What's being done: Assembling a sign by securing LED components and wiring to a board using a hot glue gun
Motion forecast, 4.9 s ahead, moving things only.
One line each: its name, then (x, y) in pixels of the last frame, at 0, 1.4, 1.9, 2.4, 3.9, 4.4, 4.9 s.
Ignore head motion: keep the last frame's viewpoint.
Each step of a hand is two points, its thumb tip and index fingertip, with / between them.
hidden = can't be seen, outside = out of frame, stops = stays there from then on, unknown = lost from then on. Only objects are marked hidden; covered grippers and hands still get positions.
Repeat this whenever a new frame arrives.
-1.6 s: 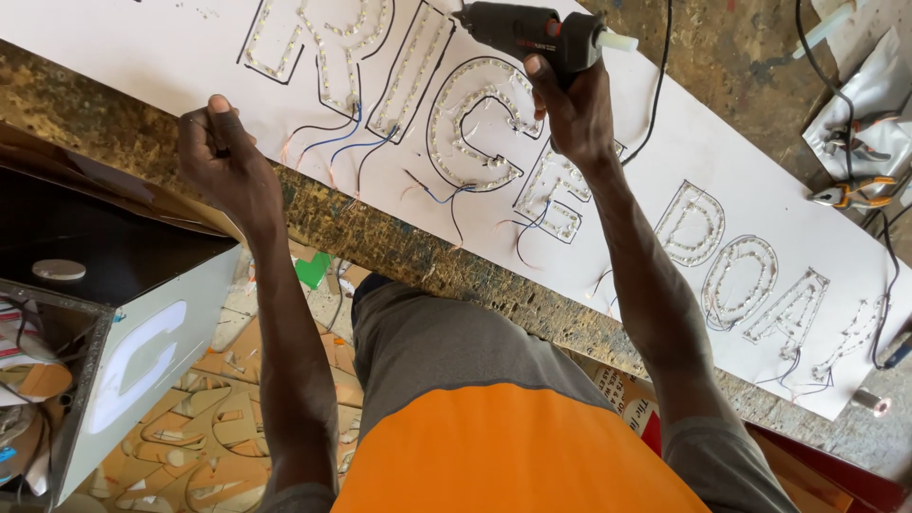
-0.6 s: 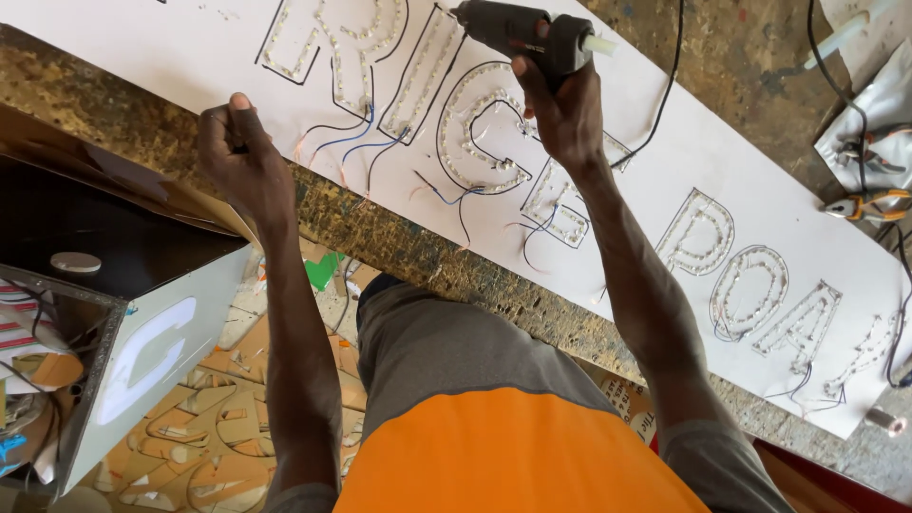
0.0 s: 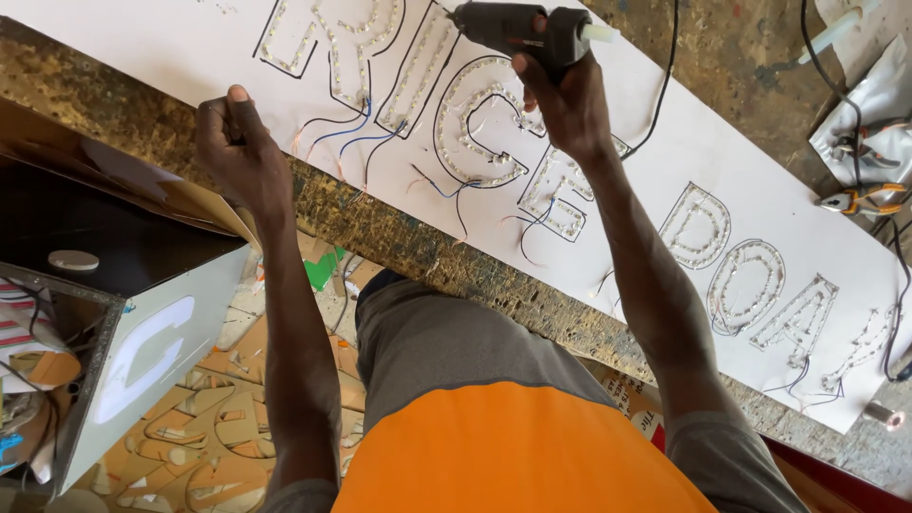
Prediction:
black hot glue gun: (529, 31) (509, 91) (513, 107) (471, 119) (395, 73) (394, 75) (361, 63)
left hand: (232, 93)/(253, 119) (236, 96)/(253, 129) (236, 101)/(252, 136) (242, 109)/(253, 148) (111, 42)/(144, 92) stops
right hand: (516, 58)/(524, 30) (505, 118)/(503, 84) (505, 139)/(502, 102) (473, 154)/(466, 112) (384, 100)/(407, 72) (383, 102)/(392, 81) (352, 89)/(373, 45)

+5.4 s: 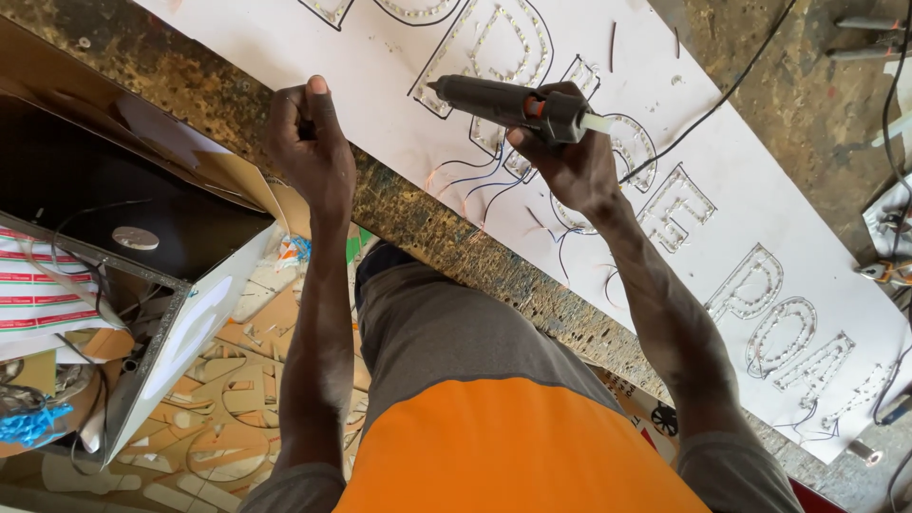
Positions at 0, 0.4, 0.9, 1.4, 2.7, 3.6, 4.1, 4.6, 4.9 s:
black hot glue gun: (519, 107) (528, 107) (565, 80) (558, 51) (597, 13) (590, 15) (646, 25) (647, 84) (634, 82)
left hand: (315, 87)/(323, 128) (318, 83)/(326, 123) (318, 81)/(325, 123) (319, 82)/(329, 120) (318, 80)/(326, 120) (321, 78)/(333, 113) (321, 79)/(333, 101) stops
right hand: (510, 134)/(537, 106) (517, 135)/(545, 106) (559, 114)/(547, 83) (549, 77)/(543, 56) (585, 37)/(575, 29) (575, 40)/(580, 18) (629, 62)/(631, 19) (632, 106)/(631, 85) (615, 106)/(623, 85)

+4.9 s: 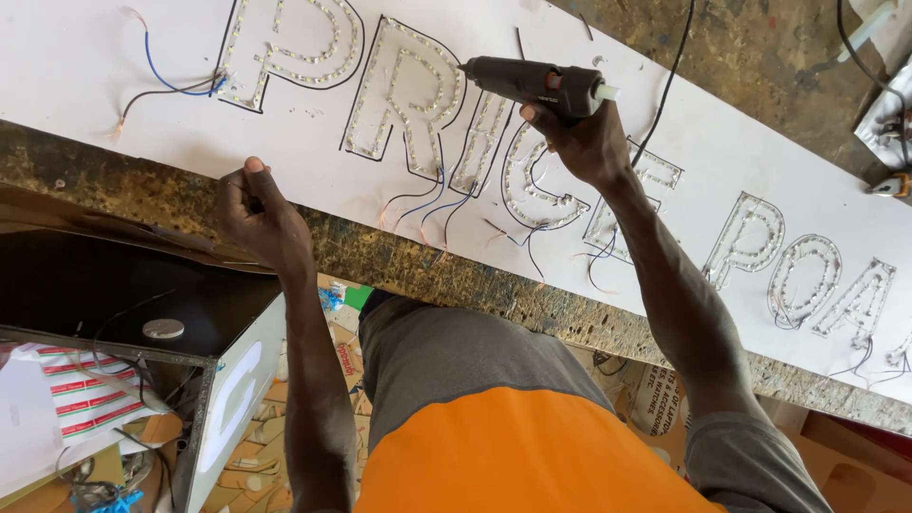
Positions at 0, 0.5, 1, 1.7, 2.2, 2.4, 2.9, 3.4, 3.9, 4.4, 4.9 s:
black hot glue gun: (542, 84) (527, 88) (499, 117) (504, 119) (486, 106) (477, 109) (478, 116) (517, 98) (496, 70) (484, 71) (504, 70)
right hand: (527, 112)/(537, 88) (515, 118)/(519, 108) (494, 148)/(508, 110) (497, 148)/(504, 127) (478, 136)/(483, 101) (472, 141)/(481, 111) (471, 145)/(478, 117) (506, 132)/(507, 96) (483, 94)/(489, 76) (472, 98)/(478, 81) (494, 100)/(505, 81)

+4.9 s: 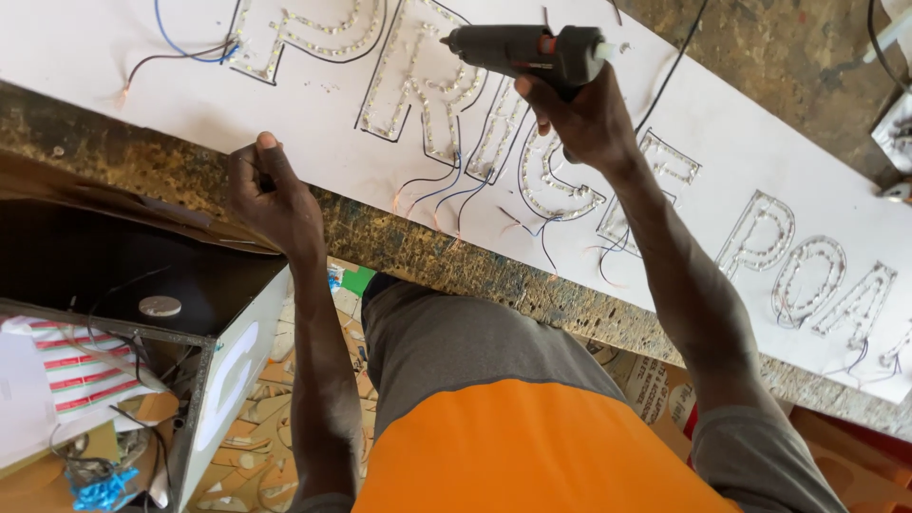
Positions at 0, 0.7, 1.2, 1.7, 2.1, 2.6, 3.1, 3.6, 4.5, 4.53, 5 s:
black hot glue gun: (533, 53) (592, 100) (567, 99) (564, 112) (533, 122) (542, 120) (497, 80) (371, 26) (377, 48) (376, 47) (398, 47)
left hand: (263, 142)/(286, 159) (265, 140)/(285, 159) (265, 140)/(284, 156) (266, 140)/(285, 163) (266, 142)/(287, 159) (265, 146)/(288, 161) (142, 129)/(109, 123) (140, 117)/(82, 114) (136, 115)/(77, 114) (135, 115)/(78, 114) (143, 113)/(83, 113)
right hand: (522, 83)/(532, 64) (588, 130)/(585, 106) (552, 126)/(560, 98) (552, 140)/(564, 118) (525, 150)/(543, 129) (537, 151)/(549, 126) (498, 140)/(469, 81) (364, 65)/(371, 33) (371, 88)/(385, 68) (370, 89)/(378, 66) (394, 85)/(390, 47)

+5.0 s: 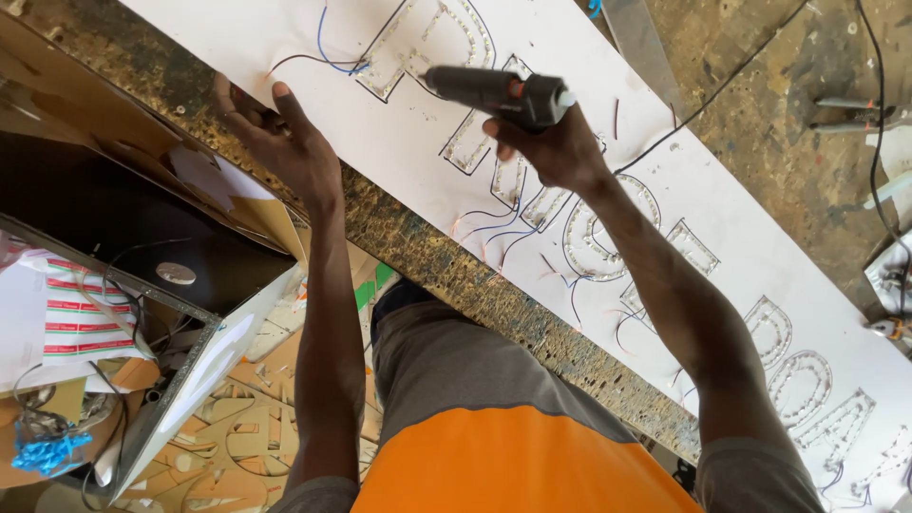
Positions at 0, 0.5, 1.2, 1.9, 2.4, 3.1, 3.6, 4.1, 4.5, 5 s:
black hot glue gun: (503, 94) (505, 62) (527, 48) (505, 3) (538, 2) (516, 27) (480, 32) (525, 62) (524, 91) (470, 100)
right hand: (492, 122)/(494, 93) (488, 86)/(494, 60) (504, 81)/(518, 60) (484, 37)/(497, 18) (514, 29)/(518, 10) (500, 62)/(500, 46) (460, 66)/(469, 41) (505, 105)/(509, 75) (509, 126)/(512, 95) (456, 130)/(458, 96)

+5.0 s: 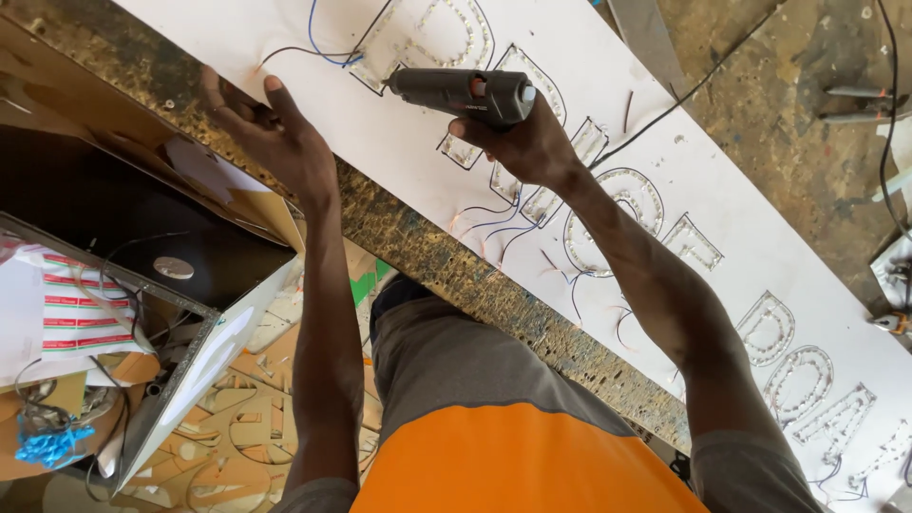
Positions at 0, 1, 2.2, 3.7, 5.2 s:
black hot glue gun: (467, 94) (482, 82) (540, 110) (551, 88) (535, 26)
right hand: (453, 126)/(455, 90) (470, 125)/(471, 91) (521, 138)/(525, 104) (532, 115)/(538, 90) (509, 57)/(521, 39)

